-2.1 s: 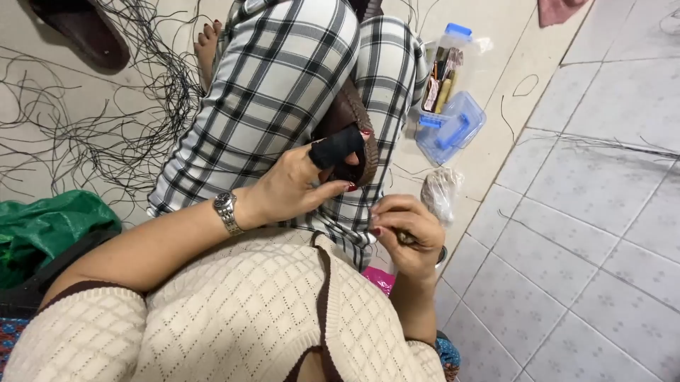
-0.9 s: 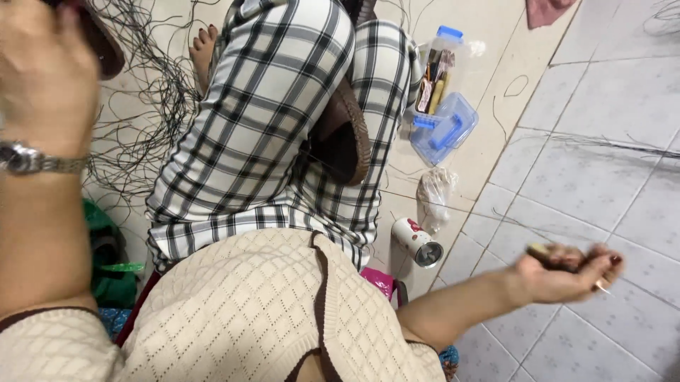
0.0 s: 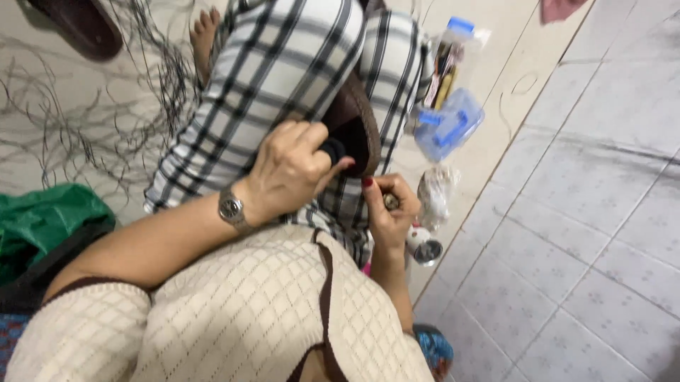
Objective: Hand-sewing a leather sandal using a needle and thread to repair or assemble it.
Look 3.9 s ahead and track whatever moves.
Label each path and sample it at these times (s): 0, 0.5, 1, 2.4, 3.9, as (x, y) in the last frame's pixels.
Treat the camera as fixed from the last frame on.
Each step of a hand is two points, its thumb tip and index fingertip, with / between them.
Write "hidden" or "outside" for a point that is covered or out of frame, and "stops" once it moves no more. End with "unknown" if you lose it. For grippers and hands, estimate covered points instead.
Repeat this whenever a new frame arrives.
brown leather sandal: (353, 108) (357, 97) (350, 101) (361, 81) (350, 109)
wooden-handled sewing awl: (391, 201) (379, 179) hidden hidden (408, 237)
black sewing thread: (358, 174) hidden hidden hidden (373, 210)
left hand: (350, 163)/(312, 167) (340, 162)/(322, 164) (147, 47)/(69, 26) (373, 164)/(345, 155) (348, 184)/(358, 170)
right hand: (367, 175)/(365, 184) (359, 167)/(370, 155) (392, 220)/(382, 197) (395, 190)/(381, 168) (377, 231)/(379, 224)

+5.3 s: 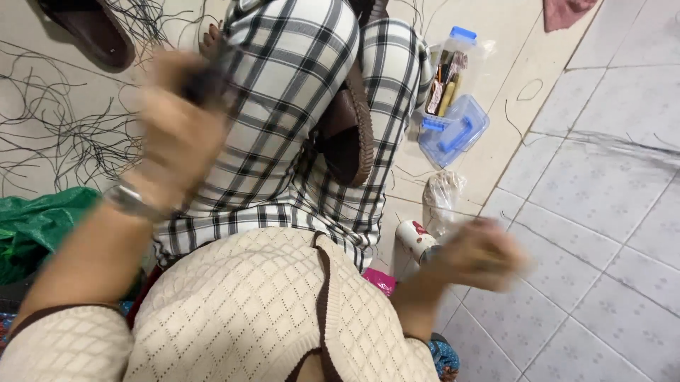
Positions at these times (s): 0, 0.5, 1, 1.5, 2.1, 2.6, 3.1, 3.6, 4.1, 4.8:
brown leather sandal: (350, 111) (352, 112) (349, 119) (349, 119) (349, 119) (353, 107) (355, 101) (355, 97) (342, 122) (346, 116)
wooden-handled sewing awl: (489, 255) (388, 172) (379, 206) (387, 209) (388, 210) (389, 212) (381, 208) (373, 205) (365, 202) (402, 246)
black sewing thread: (425, 205) (380, 208) (339, 211) (353, 185) hidden hidden hidden hidden (351, 205) (368, 212)
left hand: (214, 98)/(208, 66) (343, 192)/(316, 188) (315, 242)/(302, 237) (343, 174)/(310, 181) (169, 68)/(156, 72) (355, 189)/(346, 165) (362, 181)/(342, 173) (363, 174)/(344, 164) (325, 220)/(340, 215) (341, 195)/(347, 181)
right hand: (463, 234)/(492, 246) (365, 159)/(398, 116) (350, 202)/(380, 159) (357, 188)/(356, 194) (379, 229)/(373, 204) (380, 216)/(365, 188) (379, 221)/(373, 189) (374, 205)/(369, 181) (376, 215)/(373, 205) (375, 241)/(380, 222)

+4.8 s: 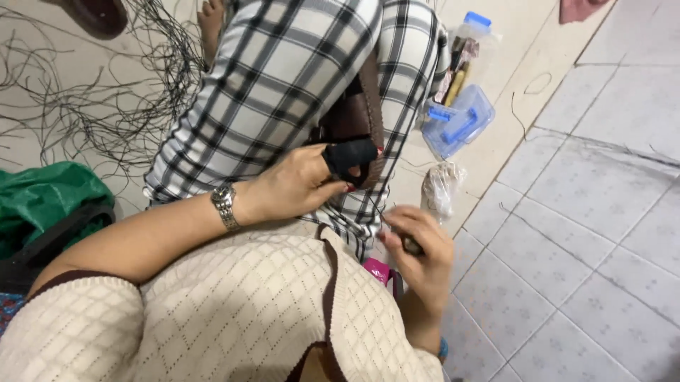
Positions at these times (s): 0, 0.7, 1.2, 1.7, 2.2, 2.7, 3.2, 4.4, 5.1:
brown leather sandal: (359, 106) (368, 111) (364, 114) (364, 114) (364, 114) (364, 114) (348, 89) (356, 103) (356, 103)
wooden-handled sewing awl: (409, 244) (408, 234) (502, 263) (594, 291) (390, 216) (411, 182) (417, 168) hidden hidden
black sewing thread: (376, 207) (374, 204) (353, 202) (456, 217) (362, 192) hidden hidden hidden hidden
left hand: (348, 188)/(356, 174) (356, 186)/(361, 152) (339, 192)/(341, 186) (122, 19)/(82, 12) (337, 191)/(321, 194) (354, 173)/(324, 173) (173, 50)/(120, 12) (207, 94)/(206, 78) (341, 179)/(318, 181)
right hand: (382, 238)/(387, 219) (376, 220)/(378, 220) (369, 225)/(362, 211) (601, 264)/(617, 265) (361, 196)/(361, 200) (378, 169)/(383, 155) (384, 172)/(387, 146) (381, 223)/(373, 201) (381, 213)/(374, 184)

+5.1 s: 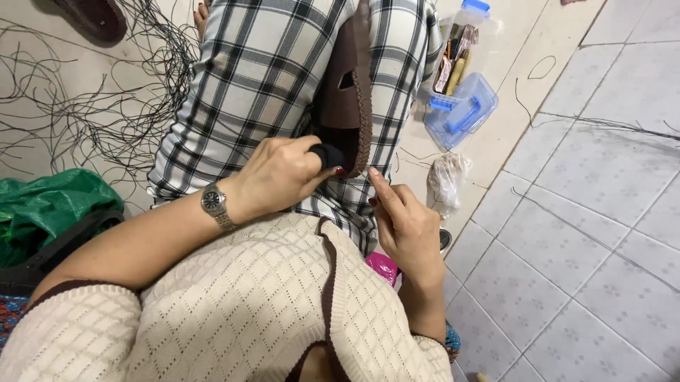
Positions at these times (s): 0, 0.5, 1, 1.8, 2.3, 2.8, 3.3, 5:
brown leather sandal: (347, 91) (347, 91) (348, 82) (350, 73) (348, 88) (348, 88) (342, 88) (348, 90)
wooden-handled sewing awl: hidden (389, 199) (392, 193) (374, 187) (362, 184) (361, 183) (404, 226) (389, 203)
left hand: (336, 169)/(313, 172) (321, 151)/(297, 158) (351, 168)/(350, 140) (357, 172)/(344, 139) (329, 182)/(306, 182) (323, 185)/(332, 172) (331, 179)/(340, 165) (320, 191)/(297, 197)
right hand: (379, 201)/(370, 173) (378, 203)/(361, 176) (387, 193)/(366, 169) (368, 186)/(358, 166) (369, 198)/(367, 189) (372, 196)/(365, 184) (391, 229)/(389, 202) (365, 189)/(370, 176)

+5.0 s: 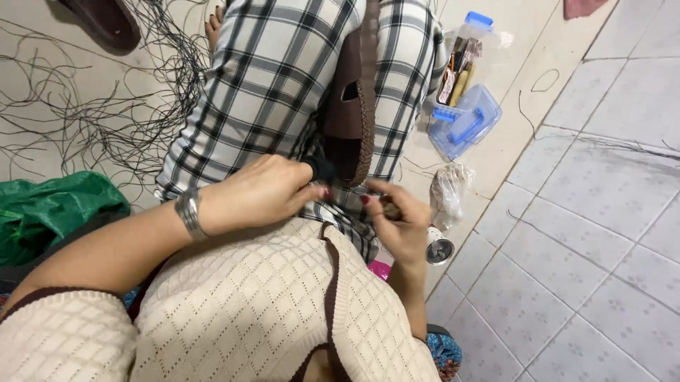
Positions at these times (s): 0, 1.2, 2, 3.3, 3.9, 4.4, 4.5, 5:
brown leather sandal: (353, 98) (353, 98) (355, 86) (349, 84) (356, 89) (353, 90) (351, 96) (350, 87)
wooden-handled sewing awl: (390, 209) hidden hidden hidden (368, 187) (374, 194) (376, 196) (382, 203)
left hand: (322, 195)/(300, 201) (281, 139)/(228, 40) (360, 180)/(344, 151) (343, 180)/(340, 151) (359, 178)/(356, 153) (333, 209)/(304, 185) (332, 206)/(302, 180) (353, 168)/(340, 142)
right hand: (367, 195)/(372, 182) (380, 200)/(366, 178) (378, 201)/(366, 171) (366, 192)/(358, 176) (381, 211)/(363, 188) (390, 220)/(375, 197) (378, 210)/(365, 189) (383, 207)/(361, 175)

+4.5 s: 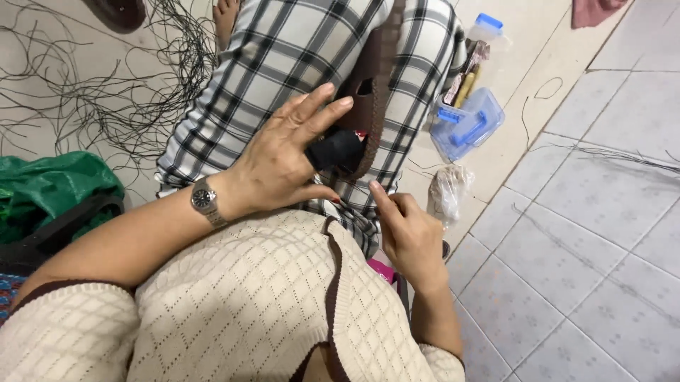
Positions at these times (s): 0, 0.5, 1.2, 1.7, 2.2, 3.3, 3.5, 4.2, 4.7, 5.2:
brown leather sandal: (369, 87) (367, 78) (366, 78) (366, 89) (364, 93) (365, 94) (365, 94) (365, 94) (361, 75) (385, 83)
wooden-handled sewing awl: (384, 191) (390, 198) (375, 187) (364, 179) (419, 232) (502, 248) (562, 255) (388, 192) (409, 159) (423, 158)
black sewing thread: hidden hidden hidden (351, 175) hidden (429, 197) (453, 193) (354, 170) hidden hidden
left hand: (340, 199)/(312, 171) (364, 161)/(353, 134) (350, 166)/(342, 137) (331, 188)/(339, 178) (345, 180)/(355, 164) (201, 58)/(187, 48) (169, 73)/(170, 31) (344, 164)/(317, 166) (287, 219)/(293, 182) (325, 363)/(378, 325)
right hand: (385, 206)/(375, 184) (390, 203)/(371, 169) (366, 184)/(361, 169) (376, 190)/(371, 182) (400, 227)/(396, 202) (504, 225)/(509, 226) (556, 224)/(581, 226) (359, 176)/(359, 181) (375, 155)/(387, 116) (390, 157)/(406, 128)

